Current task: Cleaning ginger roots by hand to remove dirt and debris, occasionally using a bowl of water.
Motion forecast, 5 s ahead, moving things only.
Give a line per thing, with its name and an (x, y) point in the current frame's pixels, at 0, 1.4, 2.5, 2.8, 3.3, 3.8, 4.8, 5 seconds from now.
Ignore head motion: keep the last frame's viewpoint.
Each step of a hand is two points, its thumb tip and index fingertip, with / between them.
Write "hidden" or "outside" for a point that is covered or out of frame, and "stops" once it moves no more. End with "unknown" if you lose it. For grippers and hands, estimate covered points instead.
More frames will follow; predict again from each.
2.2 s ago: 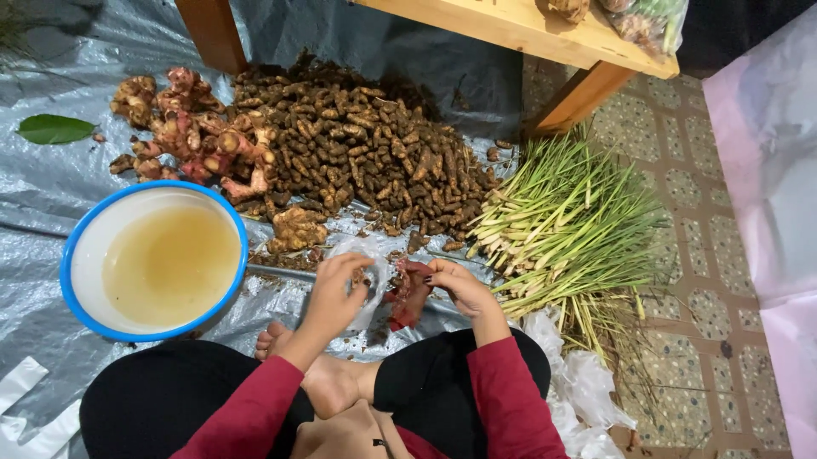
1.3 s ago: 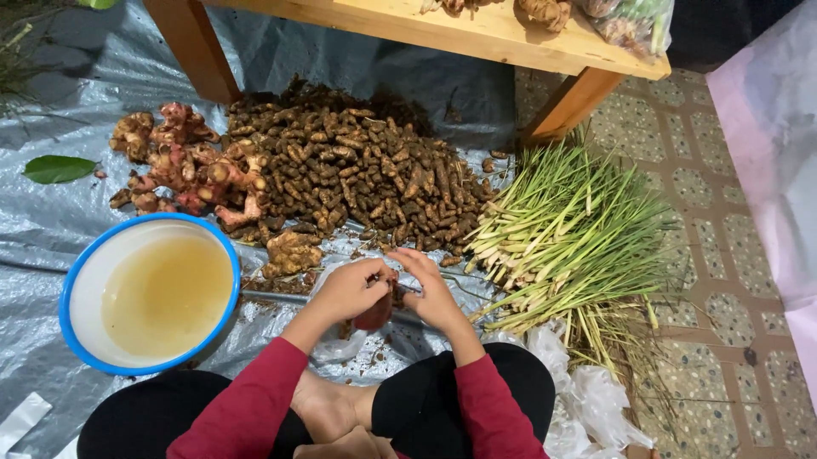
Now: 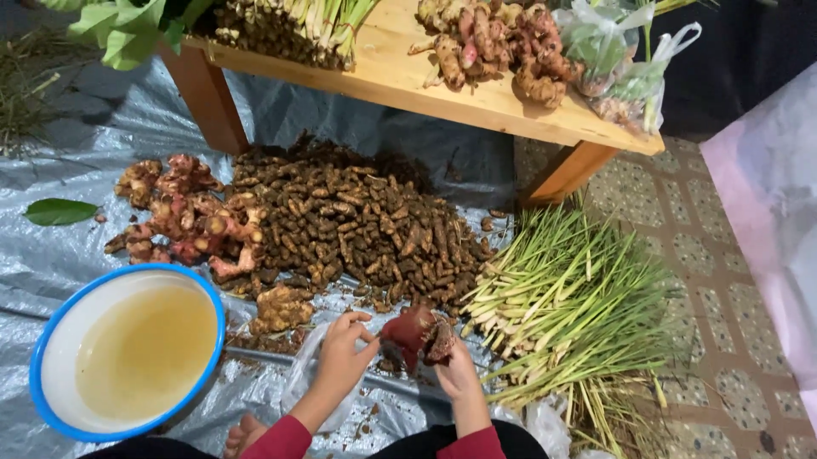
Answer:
dark red cloth: (415, 337) (405, 338) (400, 335) (397, 340) (401, 342) stops
branched muddy ginger root: hidden hidden (373, 307) (378, 326) (386, 340) (383, 337) (389, 342) (390, 341)
left hand: (378, 343)/(370, 353) (355, 200)/(355, 190) (357, 318)/(354, 311) (366, 335)/(361, 326) (374, 350)/(373, 336) (375, 355)/(373, 341) (379, 363)/(382, 347) (381, 362)/(384, 347)
right hand: (441, 330)/(427, 323) (437, 335)/(421, 329) (416, 308)/(396, 312) (413, 320)/(403, 327) (414, 328)/(411, 338) (396, 361)/(398, 336) (402, 357)/(400, 349) (402, 353)/(402, 348)

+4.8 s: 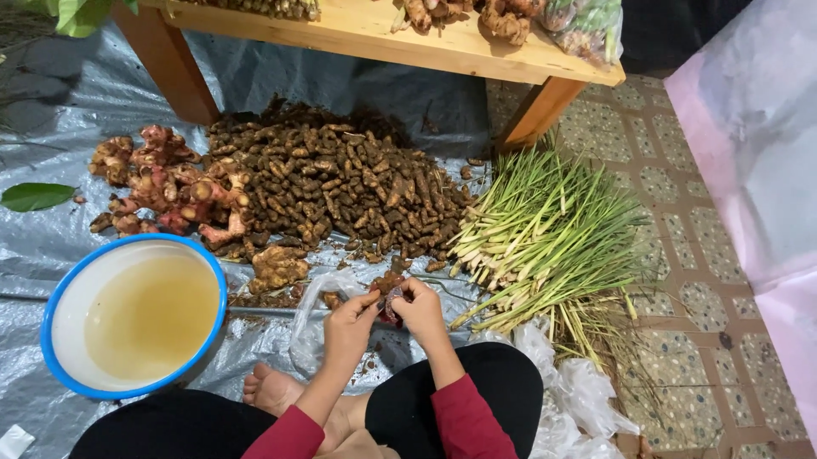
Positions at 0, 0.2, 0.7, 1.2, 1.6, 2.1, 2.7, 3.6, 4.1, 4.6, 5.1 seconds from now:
dark red cloth: (392, 296) (392, 297) (405, 289) (401, 287) (398, 271) (401, 269) (391, 283) (393, 288) (402, 296) (399, 288) (403, 303)
left hand: (375, 308)/(377, 294) (377, 307)/(379, 294) (373, 288)/(373, 277) (378, 293)/(378, 282) (373, 293)/(374, 282) (372, 290)/(371, 281) (368, 296)/(370, 287) (374, 297)/(375, 288) (377, 301)/(381, 293) (384, 308)/(387, 300) (379, 302)/(383, 295)
right hand: (397, 305)/(394, 298) (396, 302)/(396, 297) (424, 283)/(413, 281) (411, 294)/(406, 276) (395, 297)/(390, 279) (409, 295)/(403, 274) (394, 298)/(384, 281) (402, 289)/(399, 278) (408, 294)/(404, 284) (405, 293)/(402, 282) (411, 288)/(409, 288)

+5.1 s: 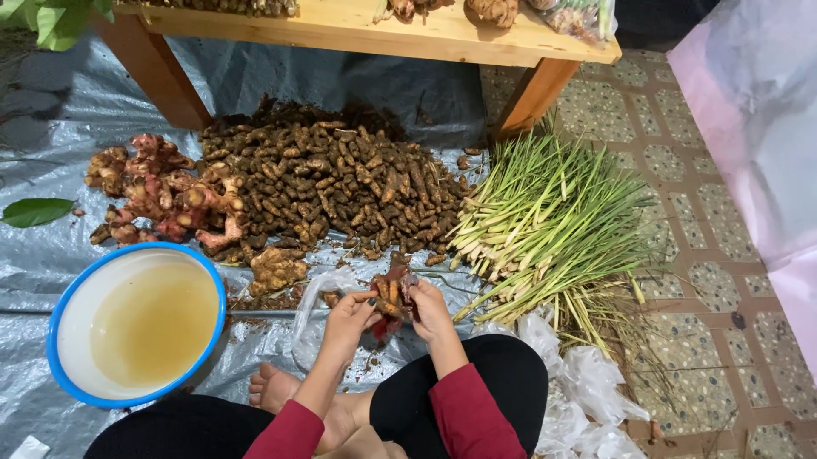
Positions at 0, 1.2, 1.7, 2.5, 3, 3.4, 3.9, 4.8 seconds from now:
branched muddy ginger root: (387, 296) (382, 287) (370, 282) (375, 291) (373, 296) (378, 302) (370, 308) (369, 308)
left hand: (373, 299)/(376, 293) (374, 299)/(371, 287) (360, 292)/(365, 284) (365, 300)/(373, 289) (355, 298)/(360, 294) (361, 298)/(364, 295) (379, 316)/(375, 304) (377, 305)/(373, 307)
right hand: (405, 285)/(403, 284) (400, 295)/(396, 283) (409, 283)/(408, 276) (394, 293)/(394, 283) (401, 298)/(388, 289) (410, 285)/(404, 275) (395, 310)/(382, 294) (393, 304)/(393, 292)

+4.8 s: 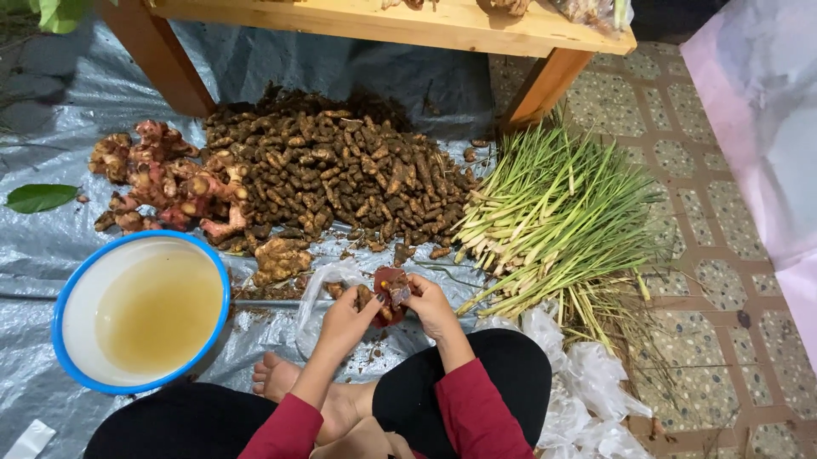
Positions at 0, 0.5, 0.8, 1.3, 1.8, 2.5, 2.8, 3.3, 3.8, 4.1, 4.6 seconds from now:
dark red cloth: (391, 293) (388, 292) (385, 294) (390, 295) (372, 295) (386, 291) (372, 303) (370, 303) (389, 293) (375, 289) (377, 303)
branched muddy ginger root: (371, 301) (371, 300) (366, 301) (352, 298) (348, 302) (347, 303) (344, 305) (346, 306) (353, 303) (361, 307) (353, 309)
left hand: (380, 298)/(375, 300) (379, 299)/(375, 301) (375, 293)/(371, 298) (361, 299)/(358, 300) (359, 304)/(356, 298) (351, 310)/(349, 308) (354, 307)/(352, 305) (356, 310)/(356, 311) (354, 301)/(354, 300) (356, 296)/(360, 298) (360, 312)/(361, 317)
right hand: (395, 297)/(395, 285) (400, 295)/(390, 285) (399, 301)/(385, 288) (410, 298)/(394, 276) (372, 309)/(370, 282) (393, 284)/(387, 270) (379, 304)/(372, 287) (378, 294)/(378, 292) (405, 280)/(397, 278) (382, 300)/(379, 283) (383, 304)/(380, 296)

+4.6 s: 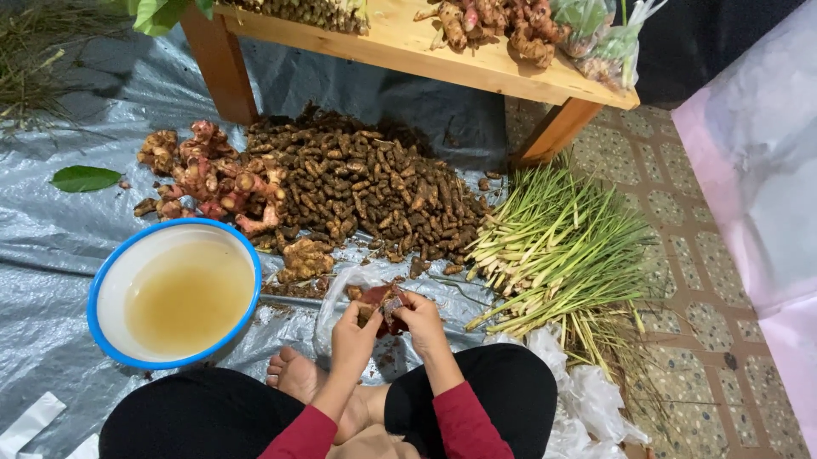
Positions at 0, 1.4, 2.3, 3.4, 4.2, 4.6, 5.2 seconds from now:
dark red cloth: (389, 309) (415, 299) (405, 300) (410, 306) (409, 307) (408, 299) (403, 315)
left hand: (377, 313)/(377, 319) (383, 307)/(380, 307) (381, 302)/(376, 294) (387, 312)/(385, 315) (392, 316)/(386, 309) (383, 309)/(379, 306) (387, 321)/(381, 324)
right hand: (395, 311)/(393, 303) (445, 297)/(440, 298) (433, 313)/(433, 308) (402, 302)/(405, 296) (396, 293)/(399, 296) (407, 297)/(409, 297) (396, 307)/(399, 302)

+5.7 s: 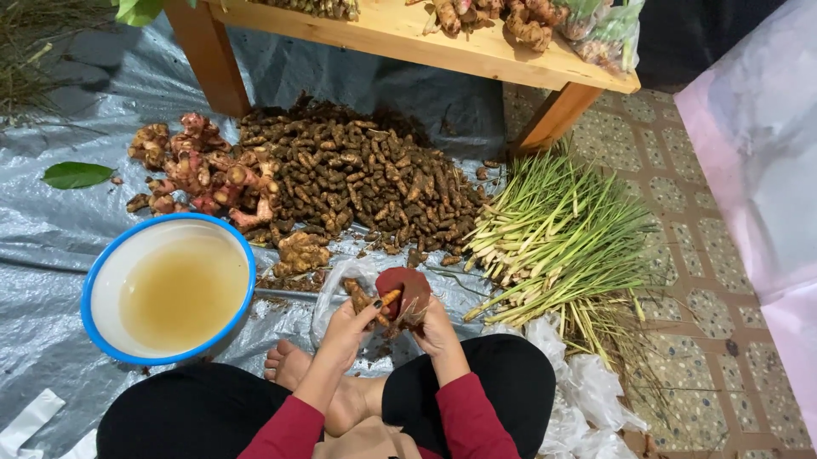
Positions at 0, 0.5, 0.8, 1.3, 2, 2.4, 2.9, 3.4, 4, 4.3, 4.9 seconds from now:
dark red cloth: (405, 296) (406, 299) (401, 303) (394, 300) (394, 299) (399, 301) (407, 294) (401, 303) (400, 313) (409, 303) (404, 300)
right hand: (403, 298)/(403, 290) (394, 295)/(400, 292) (400, 301)/(395, 292) (393, 302)/(390, 292) (389, 307)/(390, 301) (395, 294)/(394, 295) (409, 285)/(410, 289) (390, 297)/(394, 302) (393, 302)/(392, 308) (407, 281)/(404, 287) (393, 304)/(400, 288)

